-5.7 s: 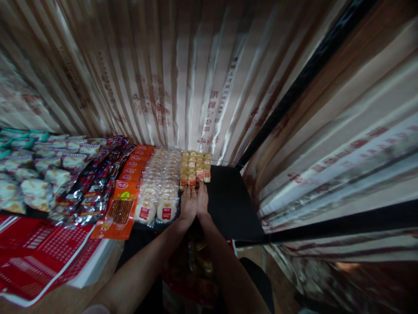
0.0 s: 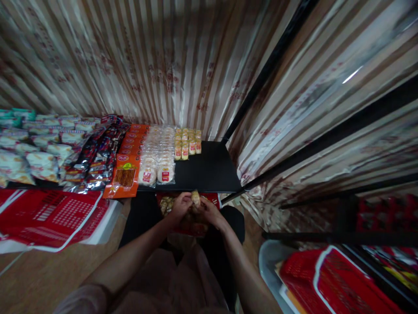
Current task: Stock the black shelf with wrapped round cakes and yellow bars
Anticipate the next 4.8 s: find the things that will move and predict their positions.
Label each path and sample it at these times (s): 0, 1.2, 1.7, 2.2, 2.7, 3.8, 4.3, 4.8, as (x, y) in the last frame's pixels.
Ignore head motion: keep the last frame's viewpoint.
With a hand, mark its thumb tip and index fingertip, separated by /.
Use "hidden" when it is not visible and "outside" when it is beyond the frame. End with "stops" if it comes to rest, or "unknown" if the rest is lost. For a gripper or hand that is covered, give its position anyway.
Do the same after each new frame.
yellow wrapped bar: (195, 199) (198, 179) (200, 165) (195, 152) stops
left hand: (193, 203)/(192, 197) (198, 187)/(195, 183) (195, 173)/(195, 168) (191, 160)/(189, 155) (189, 160)/(188, 156) (192, 189)/(197, 187) (185, 210)/(187, 210) (181, 206)/(182, 199)
right hand: (197, 205)/(193, 201) (200, 183)/(201, 177) (198, 168)/(202, 164) (195, 155)/(199, 149) (194, 155)/(195, 155) (200, 189)/(196, 187) (193, 205)/(189, 200) (194, 205)/(191, 205)

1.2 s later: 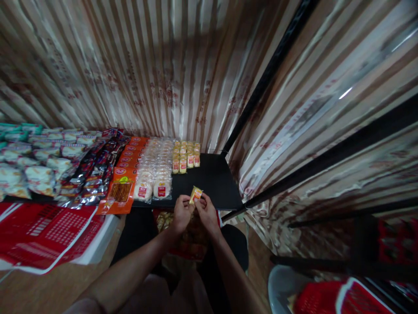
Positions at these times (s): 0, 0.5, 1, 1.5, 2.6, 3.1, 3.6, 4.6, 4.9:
yellow wrapped bar: (195, 194) (197, 180) (193, 165) stops
yellow wrapped bar: hidden hidden hidden hidden hidden hidden hidden (194, 196) (197, 187)
left hand: (194, 204)/(191, 200) (192, 188)/(192, 183) (188, 174)/(186, 169) (186, 174)/(185, 170) (188, 205)/(193, 203) (181, 228)/(184, 228) (177, 224)/(179, 215) (190, 203)/(190, 200) (194, 195)/(193, 192)
right hand: (196, 200)/(198, 192) (195, 183)/(200, 178) (192, 169)/(197, 162) (192, 169)/(193, 169) (196, 205)/(193, 204) (191, 222)/(186, 217) (191, 223)/(188, 222) (195, 204)/(198, 196) (196, 193)/(199, 189)

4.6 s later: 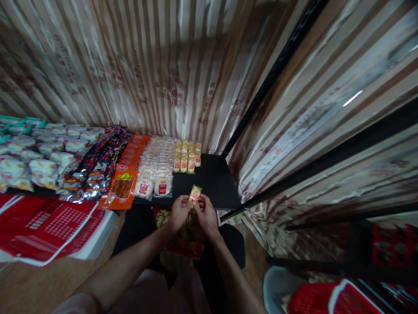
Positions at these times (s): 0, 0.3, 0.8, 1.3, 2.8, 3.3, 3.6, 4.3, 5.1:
yellow wrapped bar: (195, 194) (198, 186) (203, 173) (200, 164) (199, 165) (199, 163) (199, 163) (198, 157) hidden
left hand: (190, 202)/(191, 199) (195, 194)/(194, 191) (197, 182)/(198, 175) (194, 177)/(195, 169) (192, 177)/(195, 169) (192, 181)/(197, 170) (190, 180)/(192, 170) (193, 171)/(192, 160) (188, 155)/(187, 151)
right hand: (196, 202)/(199, 195) (197, 192)/(199, 188) (200, 176)/(203, 174) (199, 167)/(204, 163) (200, 167)/(202, 166) (200, 167)/(199, 165) (199, 166)/(200, 164) (188, 166)/(196, 159) (179, 164)/(195, 159)

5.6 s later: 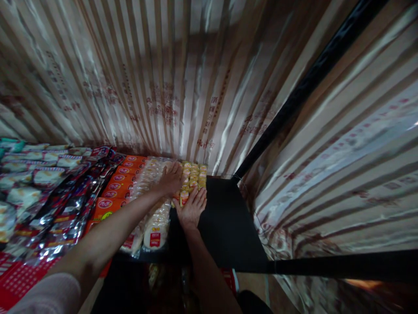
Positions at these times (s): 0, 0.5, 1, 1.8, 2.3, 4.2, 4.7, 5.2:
left hand: (185, 177)/(182, 168) (177, 177)/(177, 168) (191, 179)/(190, 171) (192, 172)/(191, 168) (191, 171)/(190, 166) (207, 205)/(206, 186) (196, 222)/(187, 208) (194, 217)/(189, 204)

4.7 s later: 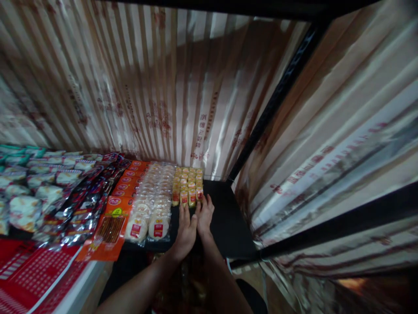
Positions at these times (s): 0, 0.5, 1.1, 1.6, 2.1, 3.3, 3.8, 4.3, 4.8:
left hand: (193, 215)/(185, 204) (192, 212)/(188, 202) (190, 212)/(187, 201) (194, 215)/(193, 204) (195, 218)/(195, 206) (193, 217)/(194, 204) (184, 254)/(194, 251) (184, 293)/(190, 294) (185, 284)/(188, 277)
right hand: (200, 202)/(201, 195) (195, 203)/(197, 196) (195, 204)/(195, 196) (201, 201)/(202, 195) (203, 197)/(202, 192) (209, 179)/(206, 176) (214, 239)/(209, 232) (202, 290)/(199, 276) (197, 291)/(197, 277)

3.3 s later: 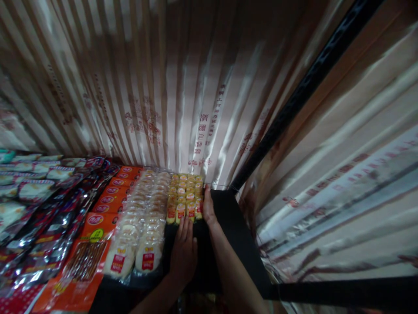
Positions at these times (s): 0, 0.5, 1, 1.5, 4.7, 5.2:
yellow wrapped bar: hidden hidden hidden outside (167, 222) (167, 222)
left hand: (191, 239)/(192, 222) (180, 301)/(193, 296) outside outside (191, 263)/(186, 240) outside
right hand: (211, 190)/(206, 185) (219, 280)/(212, 265) outside outside unknown

